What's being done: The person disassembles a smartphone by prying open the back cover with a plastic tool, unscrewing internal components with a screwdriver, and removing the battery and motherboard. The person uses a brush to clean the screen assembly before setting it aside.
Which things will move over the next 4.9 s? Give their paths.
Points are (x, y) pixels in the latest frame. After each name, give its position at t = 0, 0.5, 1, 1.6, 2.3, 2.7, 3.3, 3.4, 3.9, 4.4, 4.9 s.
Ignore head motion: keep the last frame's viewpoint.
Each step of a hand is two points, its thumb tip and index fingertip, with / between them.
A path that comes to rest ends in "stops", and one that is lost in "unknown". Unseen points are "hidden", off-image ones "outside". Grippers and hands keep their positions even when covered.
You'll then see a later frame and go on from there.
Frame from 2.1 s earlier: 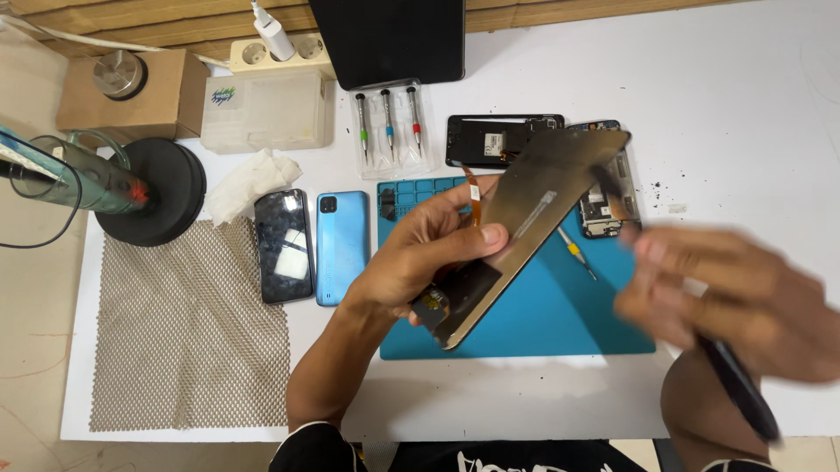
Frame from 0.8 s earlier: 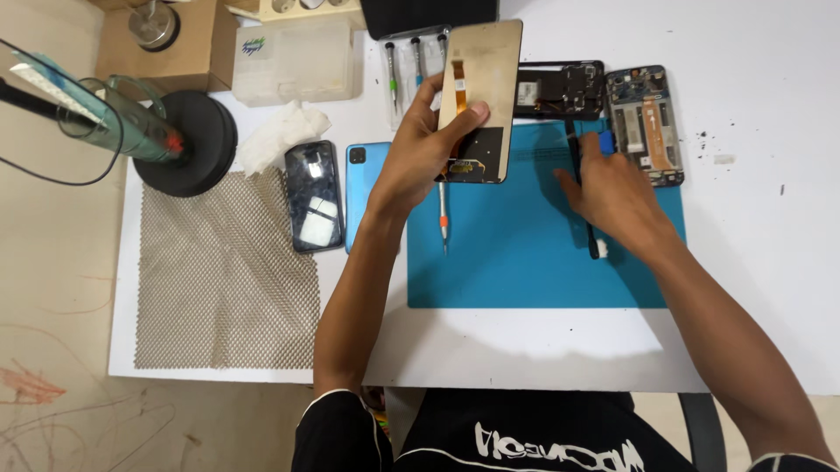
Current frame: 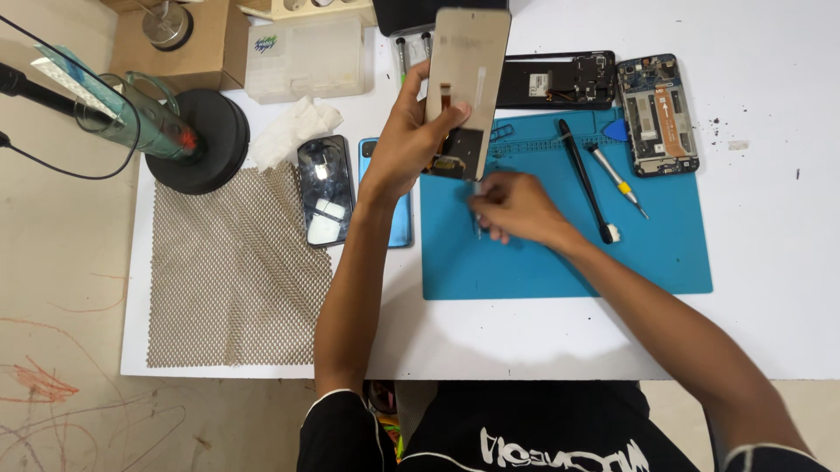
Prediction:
phone screen assembly with orange flex cable: (466, 92) (513, 168) (532, 177) (533, 180) (536, 184) (537, 182) (538, 182) (539, 181) (539, 181) (536, 180) (532, 178)
silver screwdriver with orange band: (475, 203) (648, 140) (641, 142) (634, 119) (649, 84) (679, 77) (677, 84) (680, 83) (696, 82) (752, 73) (770, 68)
phone midframe with motherboard: (658, 114) (658, 114) (658, 114) (658, 114) (658, 114) (659, 98) (658, 96) (656, 95) (670, 90) (730, 71) (745, 70)
left hand: (467, 106)/(450, 63) (524, 174)/(494, 131) (536, 191)/(511, 151) (539, 192)/(507, 148) (543, 193)/(513, 154) (542, 190)/(513, 151) stops
right hand: (473, 202)/(482, 207) (626, 129)/(629, 132) (624, 136)/(622, 141) (615, 131)/(615, 128) (638, 100)/(648, 110) (671, 96)/(683, 90) (654, 99)/(680, 96) (664, 91)/(690, 92) (640, 114)/(706, 71) (696, 96)/(755, 64) (707, 95)/(767, 70)

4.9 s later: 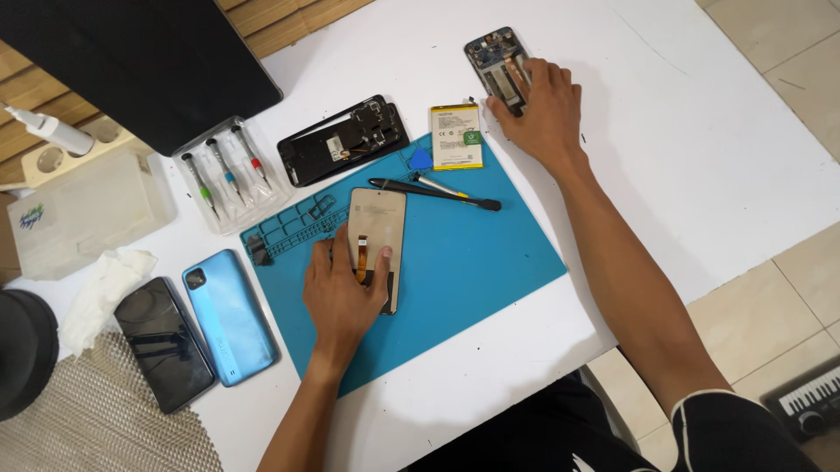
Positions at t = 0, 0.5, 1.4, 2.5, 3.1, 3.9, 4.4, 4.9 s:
black cleaning brush: (436, 194) (429, 201) (484, 102) (461, 133) stops
silver screwdriver with orange band: (522, 71) (521, 91) stops
silver screwdriver with yellow band: (446, 189) (446, 189) (446, 189) (450, 184) (438, 159) (438, 165) (437, 168) (437, 174)
left hand: (386, 252)/(346, 227) (380, 256)/(340, 226) (380, 253)/(339, 226) (379, 254)/(337, 228) (382, 251)/(346, 225) (400, 255)/(353, 230) (395, 252)/(362, 231) (397, 254)/(365, 233)
right hand: (492, 105)/(526, 69) (447, 195)/(452, 180) (488, 116)/(496, 99) (449, 190)/(452, 184) (424, 158)/(433, 157) (425, 163)/(430, 161) (422, 167)/(429, 165) (422, 173)/(431, 167)

